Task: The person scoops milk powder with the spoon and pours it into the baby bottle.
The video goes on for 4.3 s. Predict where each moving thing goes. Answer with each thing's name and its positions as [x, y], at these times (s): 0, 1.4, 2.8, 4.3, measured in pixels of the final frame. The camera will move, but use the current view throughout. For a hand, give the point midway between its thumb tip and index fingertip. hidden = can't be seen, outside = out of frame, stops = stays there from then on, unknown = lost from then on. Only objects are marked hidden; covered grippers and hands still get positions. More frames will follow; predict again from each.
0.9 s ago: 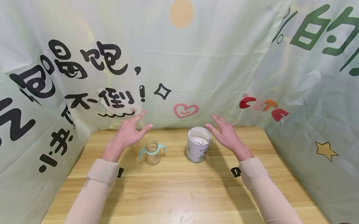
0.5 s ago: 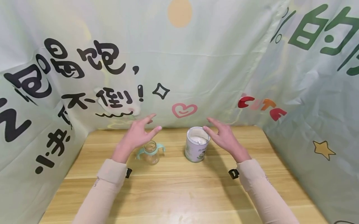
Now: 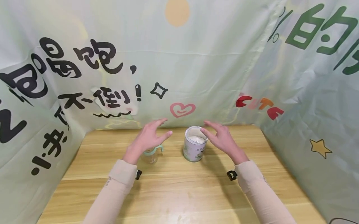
white plastic measuring spoon: [197, 140] [195, 138] [202, 135] [201, 132]
left hand: [172, 126] [194, 134] unknown
right hand: [206, 126] [198, 141] [209, 127] [214, 128]

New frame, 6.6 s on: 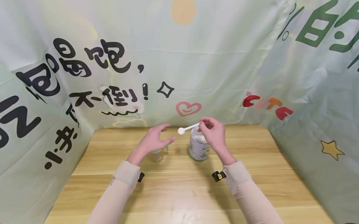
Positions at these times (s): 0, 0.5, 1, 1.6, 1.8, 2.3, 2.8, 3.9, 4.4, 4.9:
white plastic measuring spoon: [190, 128] [179, 129] [170, 132] [165, 133] [164, 134] [163, 135] [162, 136] stops
left hand: [175, 132] [165, 134] [160, 139] [155, 144] stops
right hand: [203, 122] [192, 123] [182, 126] [177, 129] [176, 129] [174, 131] [173, 133] [172, 135] stops

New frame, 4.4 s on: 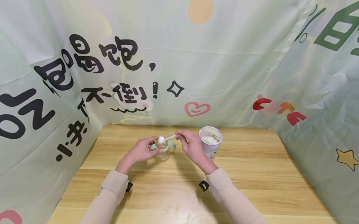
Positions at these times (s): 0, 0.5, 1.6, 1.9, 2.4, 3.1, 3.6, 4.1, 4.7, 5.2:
white plastic measuring spoon: [169, 138] [169, 137] [169, 138] [169, 138] [169, 139] [168, 136] [171, 134] [179, 132] [193, 129] [203, 129]
left hand: [164, 145] [164, 144] [164, 145] [164, 145] [164, 145] [164, 145] [164, 145] [170, 139] [183, 134] [194, 134]
right hand: [179, 136] [179, 136] [178, 137] [179, 137] [180, 138] [181, 136] [185, 132] [194, 130] [208, 127] [218, 127]

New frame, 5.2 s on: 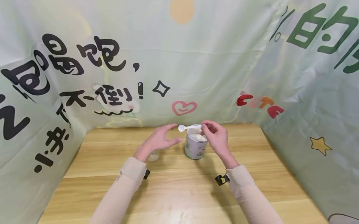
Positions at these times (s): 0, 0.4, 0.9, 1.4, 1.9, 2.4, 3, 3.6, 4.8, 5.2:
white plastic measuring spoon: [190, 127] [196, 127] [201, 128] [205, 132] [206, 134] [203, 134] [202, 136] [202, 136] [206, 134] [205, 134]
left hand: [182, 132] [187, 132] [192, 132] [194, 132] [196, 133] stops
right hand: [205, 124] [211, 125] [216, 126] [216, 128] [215, 129] [210, 133] [208, 134] [208, 133] [217, 128] [212, 130]

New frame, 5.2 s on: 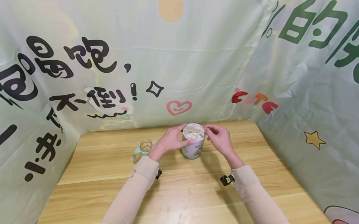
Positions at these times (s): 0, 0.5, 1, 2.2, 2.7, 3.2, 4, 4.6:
white plastic measuring spoon: [201, 133] [196, 135] [197, 136] [200, 130] [200, 128] [196, 125] [176, 127] [166, 131]
left hand: [193, 133] [193, 132] [193, 133] [193, 133] [192, 132] [182, 129] [161, 133] [152, 139]
right hand: [208, 129] [202, 133] [203, 132] [212, 126] [214, 124] [210, 122] [189, 123] [179, 126]

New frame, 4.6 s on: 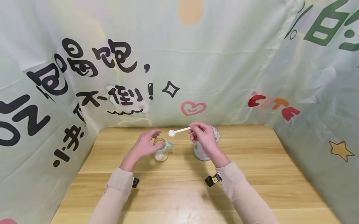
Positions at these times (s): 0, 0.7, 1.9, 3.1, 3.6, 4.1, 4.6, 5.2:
white plastic measuring spoon: [179, 131] [171, 134] [167, 138] [166, 140] [166, 139] [167, 139] [170, 138] [176, 134]
left hand: [166, 138] [161, 142] [162, 145] [162, 145] [162, 145] [163, 145] [164, 145] [168, 140]
right hand: [193, 127] [182, 130] [178, 135] [178, 137] [178, 137] [178, 135] [181, 132] [188, 129]

